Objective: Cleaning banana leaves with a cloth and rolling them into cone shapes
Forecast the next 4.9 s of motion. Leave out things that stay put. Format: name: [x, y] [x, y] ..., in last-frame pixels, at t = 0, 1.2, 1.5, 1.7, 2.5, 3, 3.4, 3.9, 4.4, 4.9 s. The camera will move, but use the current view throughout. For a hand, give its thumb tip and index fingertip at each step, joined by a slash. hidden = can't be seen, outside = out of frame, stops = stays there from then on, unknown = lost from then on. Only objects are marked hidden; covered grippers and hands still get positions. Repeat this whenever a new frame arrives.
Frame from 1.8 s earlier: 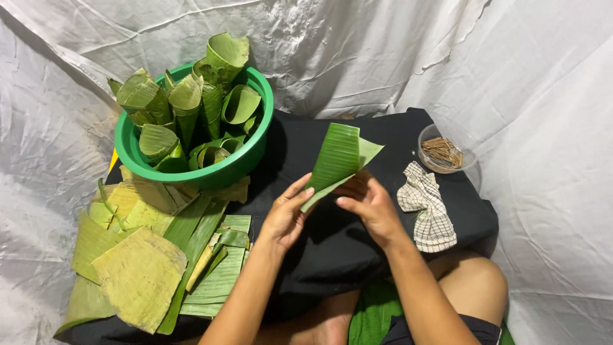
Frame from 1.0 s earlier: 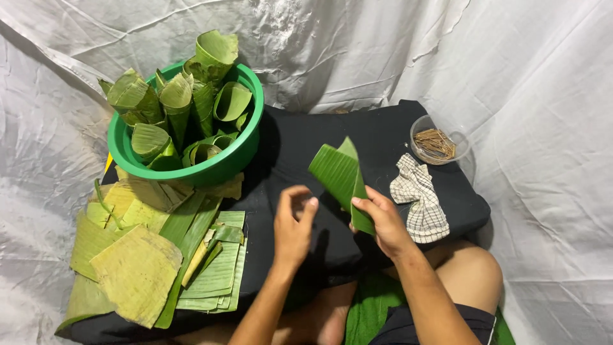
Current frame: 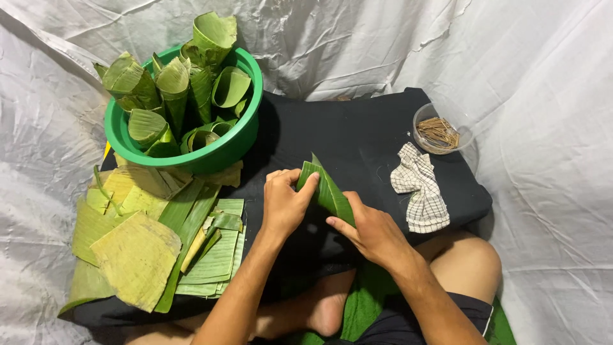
green banana leaf cone: [328, 192] [325, 201] [326, 200] [326, 201] [325, 192] [335, 193] [338, 193] [340, 226] stops
left hand: [318, 177]/[309, 193] [327, 208]/[318, 208] [338, 210]/[321, 203] [331, 206]/[322, 201] [328, 192]/[320, 190] [331, 195]/[324, 191] [312, 176]/[281, 166] [367, 204]/[367, 219] [358, 203]/[363, 209] [357, 205]/[360, 212]
right hand: [332, 222]/[342, 201] [331, 229]/[347, 220] [337, 228]/[348, 211] [332, 223]/[344, 203] [363, 197]/[361, 189] [371, 192]/[374, 181] [371, 194]/[374, 182] [373, 202]/[372, 189] [436, 136]/[433, 132] [429, 143]/[429, 137]

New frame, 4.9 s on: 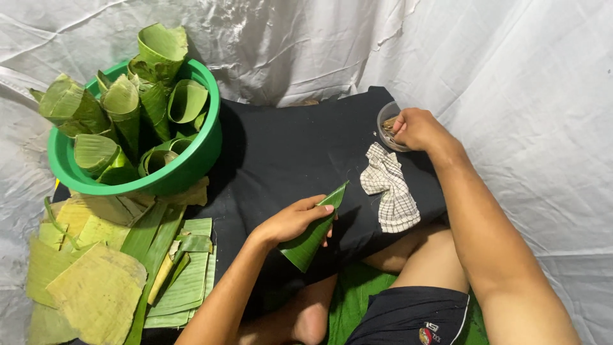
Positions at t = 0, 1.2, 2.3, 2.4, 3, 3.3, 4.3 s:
green banana leaf cone: [312, 230] [304, 234] [306, 223] [304, 215] [291, 218] [288, 212] [279, 193]
wooden toothpick: hidden [331, 185] hidden hidden [327, 206] [326, 211] [314, 217]
left hand: [331, 209]/[335, 215] [322, 208]/[327, 214] [296, 194]/[288, 193] [270, 192]/[263, 194] [292, 209]/[291, 210] [296, 213]/[292, 212] [310, 214]/[282, 199]
right hand: [397, 140]/[397, 135] [334, 187]/[332, 184] [338, 195]/[337, 189] [341, 191]/[341, 185] [330, 207]/[332, 201] [324, 217]/[327, 212] [316, 220]/[319, 216]

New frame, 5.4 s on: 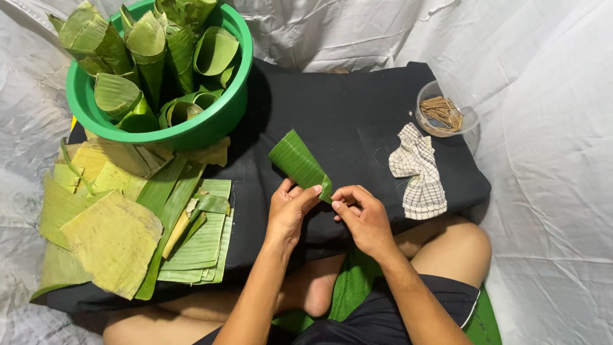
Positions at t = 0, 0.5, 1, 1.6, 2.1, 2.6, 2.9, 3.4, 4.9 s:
green banana leaf cone: [301, 165] [297, 166] [301, 162] [330, 180] [329, 161] [312, 146] [310, 147] [313, 139] [303, 136]
wooden toothpick: [330, 198] [324, 196] hidden hidden hidden [319, 175] [315, 175] hidden hidden
left hand: [321, 190]/[306, 173] [314, 191]/[309, 167] [316, 191]/[309, 172] [344, 210]/[337, 200] [331, 189]/[333, 169] [306, 162]/[315, 152] [303, 162]/[313, 152] [315, 171]/[301, 157] [314, 172]/[299, 151]
right hand: [333, 205]/[332, 200] [329, 204]/[339, 199] [325, 205]/[338, 200] [324, 204]/[330, 181] [327, 156]/[325, 170] [328, 155]/[325, 149] [322, 158]/[319, 152] [326, 160]/[329, 152] [316, 175]/[319, 157]

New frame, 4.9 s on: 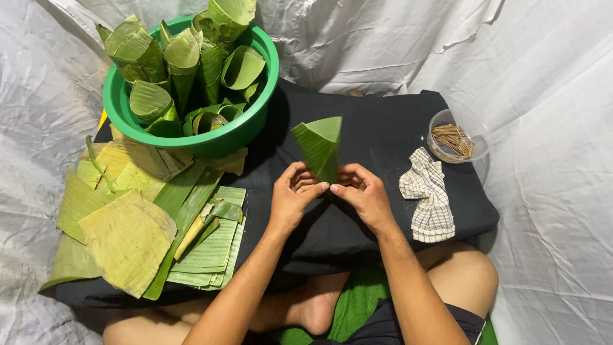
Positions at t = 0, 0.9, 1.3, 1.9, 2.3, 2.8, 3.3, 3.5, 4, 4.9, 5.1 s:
green banana leaf cone: [322, 151] [335, 175] [330, 152] [329, 150] [347, 162] [337, 154] [338, 159] [337, 167] [330, 174] stops
left hand: [331, 187]/[317, 166] [329, 188]/[322, 172] [331, 185]/[320, 168] [325, 183]/[317, 166] [322, 182]/[320, 168] [300, 166]/[297, 157] [286, 160]/[294, 151] [291, 161]/[297, 151] [292, 163]/[295, 149] [306, 170]/[301, 155] [303, 170]/[297, 158]
right hand: [332, 189]/[335, 172] [337, 188]/[342, 184] [330, 186]/[337, 178] [333, 185]/[336, 174] [365, 166]/[359, 162] [376, 163]/[364, 151] [365, 173]/[363, 154] [364, 171]/[358, 160] [363, 174]/[357, 156] [345, 181]/[348, 163] [345, 182]/[349, 166]

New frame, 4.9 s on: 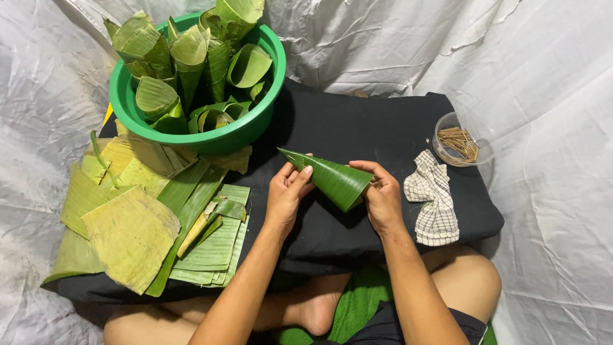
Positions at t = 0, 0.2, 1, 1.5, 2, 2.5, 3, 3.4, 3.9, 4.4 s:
green banana leaf cone: [333, 179] [333, 175] [325, 163] [332, 165] [337, 161] [334, 170] [332, 175] [336, 167] [336, 165] [339, 181]
wooden toothpick: [292, 159] [290, 159] [305, 137] [333, 137] [338, 135] [337, 160] [328, 176] [339, 155] [340, 137] [363, 167]
left hand: [311, 169]/[307, 154] [308, 169]/[303, 156] [320, 174]/[316, 161] [324, 175]/[320, 159] [336, 186]/[332, 167] [336, 192]/[329, 166] [334, 192]/[328, 168] [336, 193]/[327, 166] [336, 186]/[328, 169] [331, 183]/[324, 165]
right hand: [351, 181]/[353, 163] [350, 181]/[354, 166] [338, 189]/[347, 164] [341, 182]/[339, 164] [346, 179]/[350, 159] [345, 183]/[347, 163] [344, 183]/[344, 164] [347, 180]/[348, 161] [348, 175]/[350, 156] [375, 168]/[366, 165]

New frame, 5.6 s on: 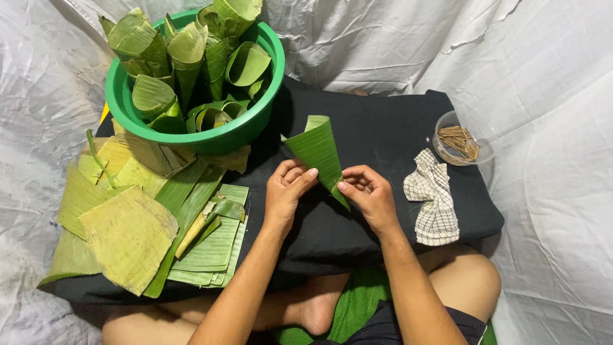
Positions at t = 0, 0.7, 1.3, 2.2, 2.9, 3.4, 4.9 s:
green banana leaf cone: [320, 157] [334, 161] [331, 160] [328, 153] [243, 120] [70, 6] [91, 74]
left hand: [318, 170]/[306, 159] [321, 175]/[322, 166] [328, 181]/[320, 174] [329, 182]/[316, 160] [232, 161]/[224, 132] [91, 56]/[98, 51] [128, 250]/[118, 225]
right hand: [340, 186]/[343, 175] [344, 178]/[344, 172] [339, 181]/[338, 171] [338, 180]/[340, 172] [250, 154]/[252, 144] [113, 47]/[108, 33] [186, 214]/[164, 207]

